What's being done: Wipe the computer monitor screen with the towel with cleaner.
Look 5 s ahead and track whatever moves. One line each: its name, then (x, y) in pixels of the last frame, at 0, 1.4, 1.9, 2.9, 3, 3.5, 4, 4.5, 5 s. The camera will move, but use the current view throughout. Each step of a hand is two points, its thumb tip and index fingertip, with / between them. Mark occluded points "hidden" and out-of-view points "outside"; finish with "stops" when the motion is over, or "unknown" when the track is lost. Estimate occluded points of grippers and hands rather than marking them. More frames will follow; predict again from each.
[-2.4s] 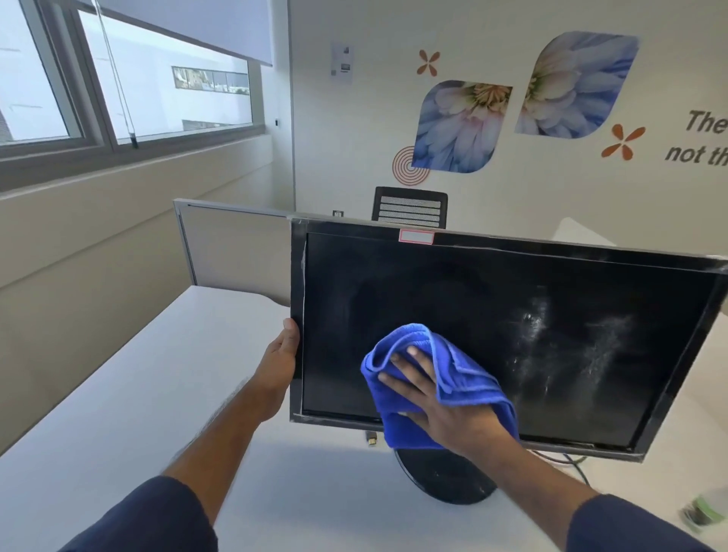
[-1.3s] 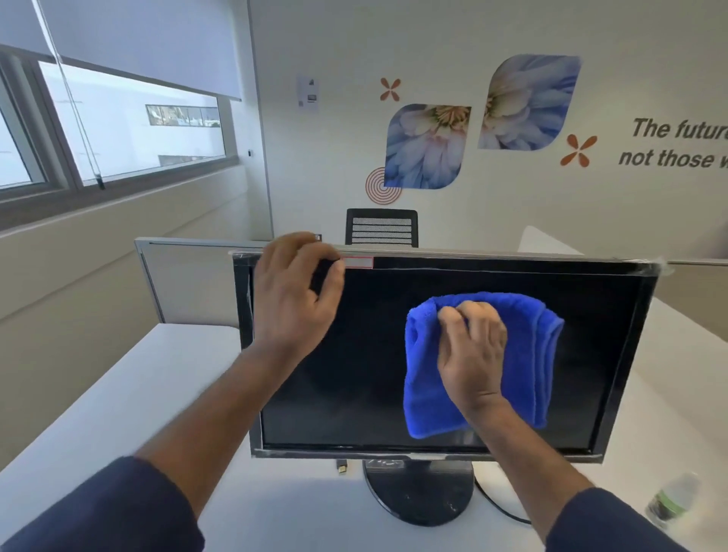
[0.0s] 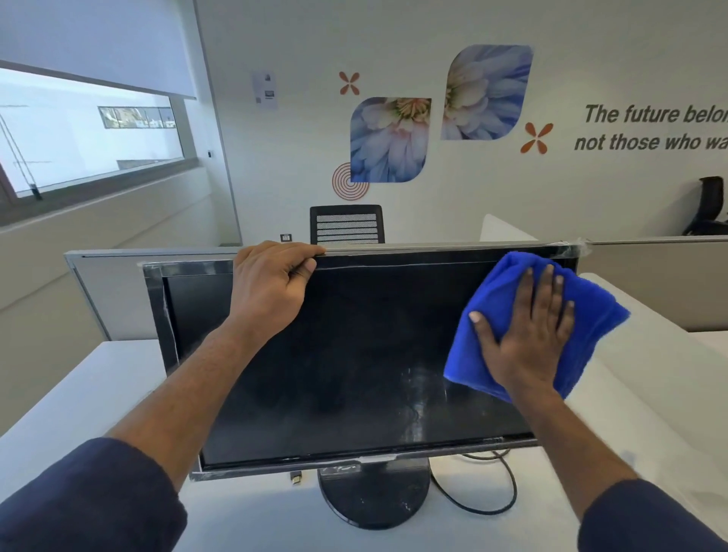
blue microfiber towel: (532, 324) (535, 328) (532, 414) (476, 431) (485, 411) (398, 431) (424, 365) (395, 455) (500, 463)
right hand: (475, 310)/(528, 271) (485, 301)/(536, 271) (499, 392)/(538, 365) (434, 436)/(411, 400) (444, 403)/(433, 364) (358, 428)/(340, 390) (384, 338)/(379, 310) (368, 470)/(329, 440) (496, 435)/(475, 417)

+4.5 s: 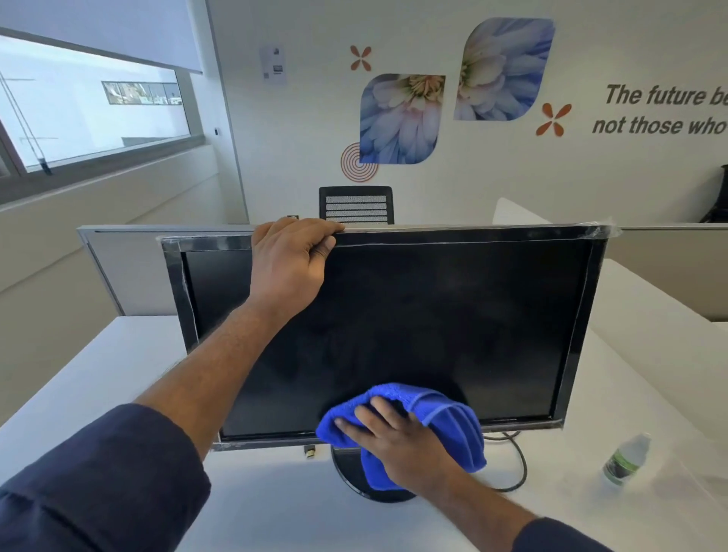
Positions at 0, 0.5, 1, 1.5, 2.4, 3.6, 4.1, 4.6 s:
blue microfiber towel: (409, 432) (515, 444) (528, 459) (424, 469) (542, 468) (388, 464) (356, 456) (301, 483)
right hand: (383, 446)/(345, 416) (512, 416)/(491, 398) (517, 439)/(498, 422) (401, 476)/(379, 441) (531, 452)/(521, 423) (355, 456)/(342, 447) (339, 436)/(323, 415) (290, 459)/(271, 456)

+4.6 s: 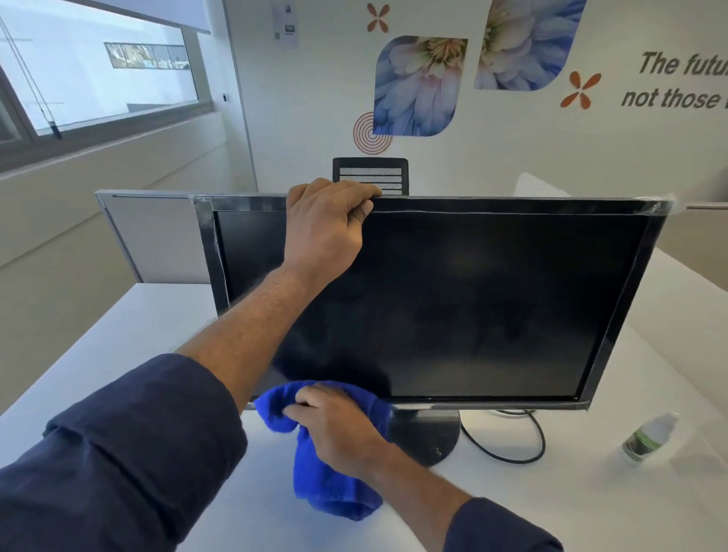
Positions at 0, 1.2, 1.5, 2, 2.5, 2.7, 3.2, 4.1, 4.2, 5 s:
blue microfiber towel: (328, 446) (491, 356) (583, 287) (551, 354) (423, 360) (434, 353) (397, 287) (301, 323) (314, 348) (334, 358)
left hand: (362, 201)/(373, 190) (360, 200)/(373, 190) (361, 197)/(373, 188) (358, 199)/(370, 190) (361, 198)/(372, 186) (361, 200)/(369, 177) (213, 286)/(240, 293) (221, 288)/(240, 287) (218, 286)/(239, 287) (260, 341)/(250, 337)
right hand: (317, 423)/(298, 420) (440, 356)/(437, 318) (542, 265)/(589, 227) (513, 328)/(558, 304) (373, 374)/(365, 334) (389, 365)/(376, 326) (334, 285)/(348, 230) (253, 335)/(240, 286) (267, 365)/(248, 321) (321, 352)/(301, 317)

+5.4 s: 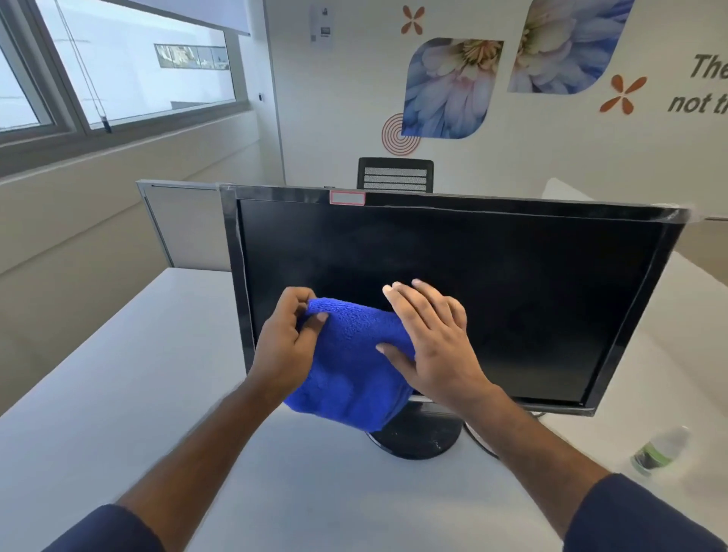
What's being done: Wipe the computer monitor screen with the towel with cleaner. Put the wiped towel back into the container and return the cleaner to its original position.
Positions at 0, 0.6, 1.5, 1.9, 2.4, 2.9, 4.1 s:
blue microfiber towel: (350, 364) (462, 418) (622, 472) outside outside outside outside
left hand: (318, 314)/(320, 310) (403, 342)/(395, 338) (546, 444)/(542, 416) (684, 491)/(662, 436) outside outside outside
right hand: (381, 338)/(390, 287) (453, 363)/(448, 371) (697, 436)/(681, 395) outside outside outside outside

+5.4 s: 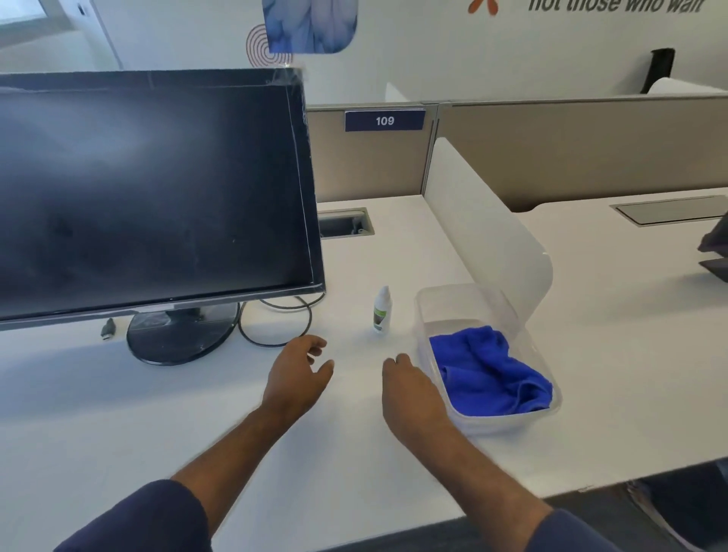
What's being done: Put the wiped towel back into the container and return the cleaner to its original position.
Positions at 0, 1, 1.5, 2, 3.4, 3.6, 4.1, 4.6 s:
small white spray bottle with green label: (382, 310) (381, 304) (345, 317) (304, 342) (333, 347) (353, 332) (444, 272) (436, 305)
small clear bottle cap: hidden hidden (372, 300) (329, 301) (342, 326) (363, 313) (466, 247) (444, 288)
left hand: (331, 362)/(324, 345) (386, 318)/(376, 288) (356, 324)/(341, 312) (316, 358)/(304, 331) (345, 361)/(348, 345) (359, 350)/(368, 332) (346, 349)/(322, 322) (341, 357)/(319, 327)
right hand: (393, 382)/(387, 370) (373, 332)/(378, 317) (369, 306)/(366, 283) (330, 309)/(325, 289) (338, 351)/(336, 316) (351, 339)/(356, 301) (443, 272)/(462, 235) (433, 307)/(438, 287)

